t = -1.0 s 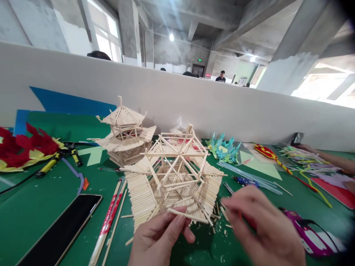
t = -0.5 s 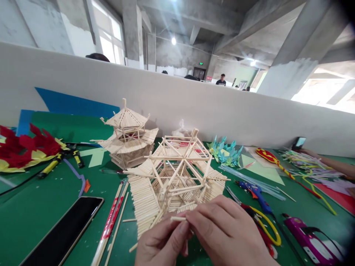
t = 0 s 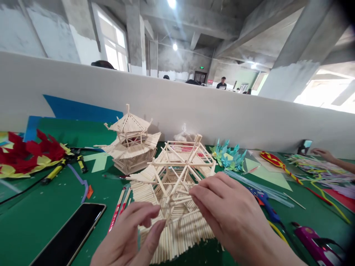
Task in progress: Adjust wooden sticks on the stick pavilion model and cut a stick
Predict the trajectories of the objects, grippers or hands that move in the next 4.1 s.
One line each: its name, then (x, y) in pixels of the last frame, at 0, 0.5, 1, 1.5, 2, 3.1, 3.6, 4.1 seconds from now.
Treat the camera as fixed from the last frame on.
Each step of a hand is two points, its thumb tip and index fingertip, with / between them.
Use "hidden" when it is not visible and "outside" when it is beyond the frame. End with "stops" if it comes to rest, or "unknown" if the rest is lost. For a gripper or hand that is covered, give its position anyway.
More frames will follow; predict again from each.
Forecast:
short wooden stick: (187, 199) (185, 200) (185, 199) (186, 198) (190, 190) (196, 191) (196, 188) (198, 188)
left hand: (163, 217)/(160, 207) (168, 208)/(168, 192) (171, 206)/(171, 192) (172, 202)/(172, 185) (179, 191)/(187, 191) (179, 188)/(187, 190) (178, 189)/(185, 191) (180, 189)/(188, 186)
right hand: (197, 197)/(193, 200) (192, 199)/(188, 203) (193, 198)/(189, 202) (194, 195)/(190, 199) (193, 194)/(188, 189) (212, 195)/(208, 179) (208, 191)/(205, 180) (206, 189)/(205, 182)

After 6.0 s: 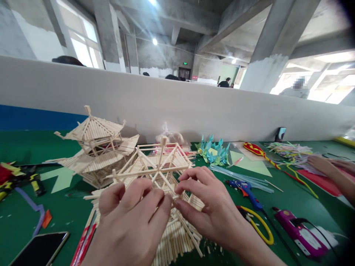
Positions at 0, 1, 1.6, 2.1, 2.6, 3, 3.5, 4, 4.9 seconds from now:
short wooden stick: (173, 198) (173, 203) (149, 216) (143, 216) (145, 214) (154, 212) hidden hidden hidden
left hand: (158, 208)/(168, 199) (163, 207)/(168, 192) (117, 236)/(119, 212) (130, 226)/(132, 210) (128, 227)/(133, 214) (130, 221)/(129, 200) (160, 211)/(170, 193) (161, 209)/(171, 195) (164, 206)/(173, 196)
right hand: (177, 202)/(175, 196) (184, 208)/(180, 180) (170, 214)/(161, 200) (144, 217)/(139, 213) (144, 215)/(143, 214) (173, 218)/(169, 187) (188, 199)/(178, 190) (187, 199)/(176, 192) (186, 197)/(178, 190)

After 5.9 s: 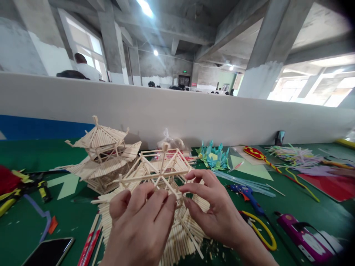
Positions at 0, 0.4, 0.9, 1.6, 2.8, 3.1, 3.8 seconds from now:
short wooden stick: hidden (157, 215) (147, 216) (155, 214) (180, 200) stops
left hand: (166, 209)/(173, 196) (126, 236)/(128, 214) (130, 233)/(135, 213) (132, 233)/(136, 217) unknown
right hand: (189, 201)/(179, 191) (192, 208)/(181, 196) (143, 218)/(137, 217) (143, 218)/(137, 218) unknown

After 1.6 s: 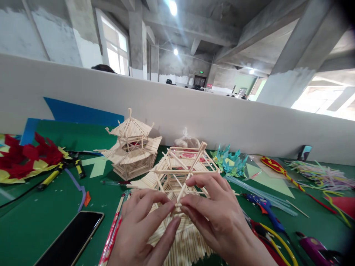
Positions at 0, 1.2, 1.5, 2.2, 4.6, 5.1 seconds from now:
short wooden stick: (181, 205) (195, 198) (195, 198) (195, 198) hidden hidden

